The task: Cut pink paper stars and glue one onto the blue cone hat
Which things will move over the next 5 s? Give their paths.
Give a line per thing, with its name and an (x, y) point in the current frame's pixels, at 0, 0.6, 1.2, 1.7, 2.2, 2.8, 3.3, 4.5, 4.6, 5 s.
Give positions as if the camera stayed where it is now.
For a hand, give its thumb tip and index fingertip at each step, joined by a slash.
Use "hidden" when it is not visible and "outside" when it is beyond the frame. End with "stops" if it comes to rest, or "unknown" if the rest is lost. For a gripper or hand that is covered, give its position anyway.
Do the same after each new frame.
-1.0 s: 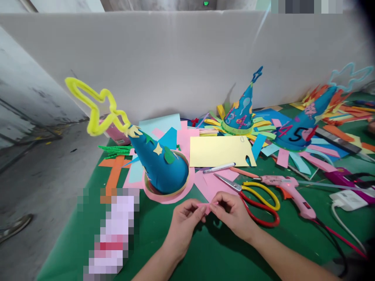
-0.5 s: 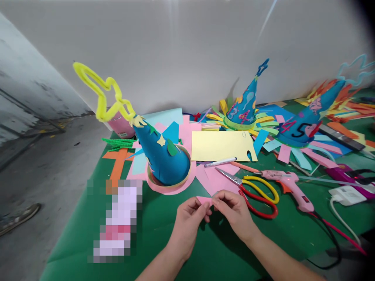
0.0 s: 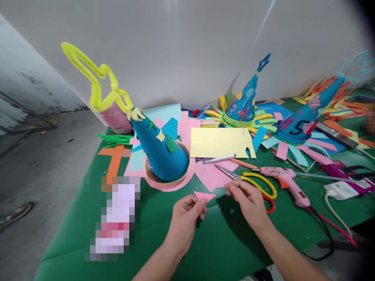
small folded pink paper triangle: (204, 197) (201, 199) (198, 200) (195, 203) stops
red and yellow handled scissors: (246, 183) (245, 185) (248, 213) (248, 234) (246, 237) (246, 238) (245, 236) (245, 233) (244, 232) (244, 225)
left hand: (206, 198)/(205, 209) (203, 198)/(204, 206) (201, 201)/(204, 202) (200, 205)/(202, 202) stops
right hand: (230, 186)/(226, 191) (254, 184)/(249, 179) (259, 221)/(244, 204) (257, 254)/(236, 228) (261, 252)/(244, 243) (263, 254)/(238, 243) (255, 251)/(238, 248) (248, 242)/(240, 243) (246, 241)/(241, 244) (245, 232)/(237, 232)

